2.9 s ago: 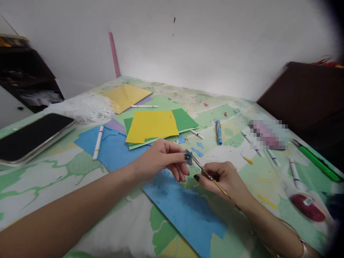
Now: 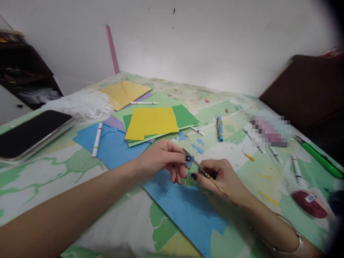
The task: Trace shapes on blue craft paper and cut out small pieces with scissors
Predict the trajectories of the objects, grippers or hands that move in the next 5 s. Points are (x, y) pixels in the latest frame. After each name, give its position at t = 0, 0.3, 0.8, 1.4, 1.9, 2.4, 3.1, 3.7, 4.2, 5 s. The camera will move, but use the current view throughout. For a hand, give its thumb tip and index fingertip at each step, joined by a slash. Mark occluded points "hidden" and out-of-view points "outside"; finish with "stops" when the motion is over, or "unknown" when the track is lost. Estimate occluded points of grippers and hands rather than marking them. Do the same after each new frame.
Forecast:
right hand: (196, 175)/(209, 183) (196, 175)/(210, 183) (197, 176)/(212, 184) (198, 176)/(214, 182) (196, 175)/(206, 183) (196, 175)/(209, 182) (197, 176)/(213, 182) (199, 176)/(216, 181) stops

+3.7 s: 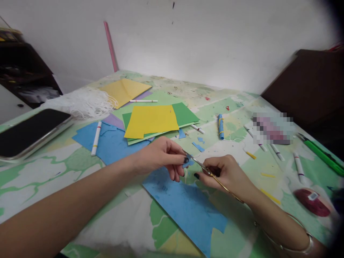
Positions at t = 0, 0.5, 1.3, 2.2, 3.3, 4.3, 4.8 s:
small blue paper piece: (188, 163) (187, 162) (185, 160) (182, 157) (181, 152) stops
left hand: (187, 162)/(188, 168) (186, 161)/(187, 167) (186, 159)/(184, 164) (182, 155)/(181, 155) (178, 151)/(180, 149) (177, 154)/(180, 152) (176, 155)/(180, 154)
right hand: (199, 175)/(216, 179) (199, 175)/(216, 179) (200, 175)/(217, 180) (200, 175)/(218, 179) (198, 172)/(215, 177) (201, 166)/(209, 171) (201, 167)/(209, 172)

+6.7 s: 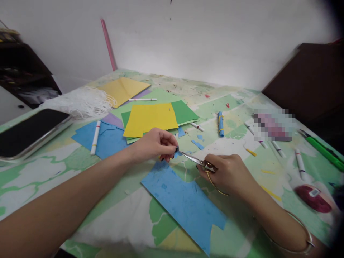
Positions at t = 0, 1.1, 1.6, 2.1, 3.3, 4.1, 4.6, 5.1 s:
right hand: (201, 165)/(210, 170) (199, 167)/(211, 172) (199, 168)/(210, 173) (199, 167)/(210, 172) (199, 167)/(210, 173) (199, 167)/(211, 173) (198, 169)/(211, 173) (197, 171)/(216, 174)

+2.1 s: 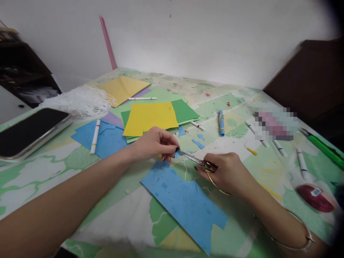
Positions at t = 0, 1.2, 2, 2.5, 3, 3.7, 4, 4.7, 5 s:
gold-handled scissors: (205, 164) (205, 164) (206, 165) (206, 165) (208, 166) (208, 165) (211, 159) (210, 159) (206, 163)
small blue paper piece: (178, 152) (178, 152) (179, 152) (178, 152) (182, 151) (184, 149) (186, 151) (186, 159) (193, 168)
left hand: (177, 151)/(180, 151) (177, 149)/(180, 150) (177, 149)/(179, 150) (177, 149)/(179, 149) (181, 148)/(180, 147) (183, 145)/(183, 145) (187, 146)/(183, 147) (189, 160)/(189, 160) (194, 169)/(190, 175)
right hand: (200, 166)/(211, 171) (200, 166)/(211, 172) (199, 167)/(211, 173) (199, 168)/(211, 172) (197, 171)/(217, 174) (197, 169)/(216, 173) (199, 161)/(214, 168) (197, 160)/(200, 161) (196, 168)/(196, 167)

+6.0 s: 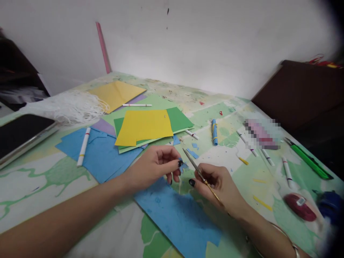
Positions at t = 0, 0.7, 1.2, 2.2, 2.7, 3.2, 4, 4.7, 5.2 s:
small blue paper piece: (183, 166) (180, 161) (179, 162) (179, 163) (179, 163) (178, 163) (178, 162) (178, 162) (174, 155)
left hand: (183, 164)/(182, 166) (182, 162)/(179, 161) (183, 161)/(178, 163) (181, 163)/(180, 164) (180, 164)/(181, 164) (179, 163)/(180, 163) (179, 163)/(180, 162) (179, 163)/(178, 162) (174, 156)/(177, 156)
right hand: (192, 182)/(206, 187) (195, 179)/(203, 184) (194, 177)/(201, 183) (196, 177)/(203, 185) (197, 177)/(204, 185) (197, 176)/(204, 183) (197, 175)/(205, 184) (196, 176)/(204, 184) (195, 182)/(215, 188)

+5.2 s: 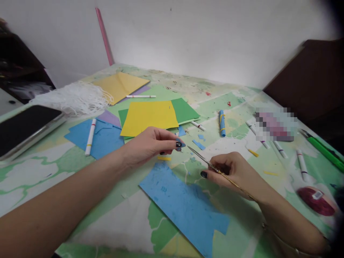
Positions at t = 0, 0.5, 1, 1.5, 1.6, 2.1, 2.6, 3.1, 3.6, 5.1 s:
gold-handled scissors: (215, 169) (212, 176) (211, 175) (210, 175) (210, 175) (210, 175) (210, 175) stops
small blue paper piece: (180, 145) (183, 153) (182, 152) (181, 151) (182, 151) (181, 151) (181, 151) (180, 151) (182, 151) (182, 148)
left hand: (180, 146)/(183, 146) (185, 151)/(187, 155) (186, 149)/(187, 153) (185, 147)/(187, 153) (185, 148)/(187, 153) (186, 148)/(187, 152) (186, 148)/(187, 152) (186, 147)/(187, 152) (184, 147)/(183, 151) (184, 144)/(184, 149)
right hand: (203, 173)/(223, 178) (200, 187)/(214, 190) (196, 184)/(213, 187) (195, 183)/(214, 185) (195, 183)/(214, 185) (196, 183)/(216, 183) (195, 182)/(216, 182) (196, 183)/(216, 181) (197, 182)/(219, 181) (194, 178)/(216, 181)

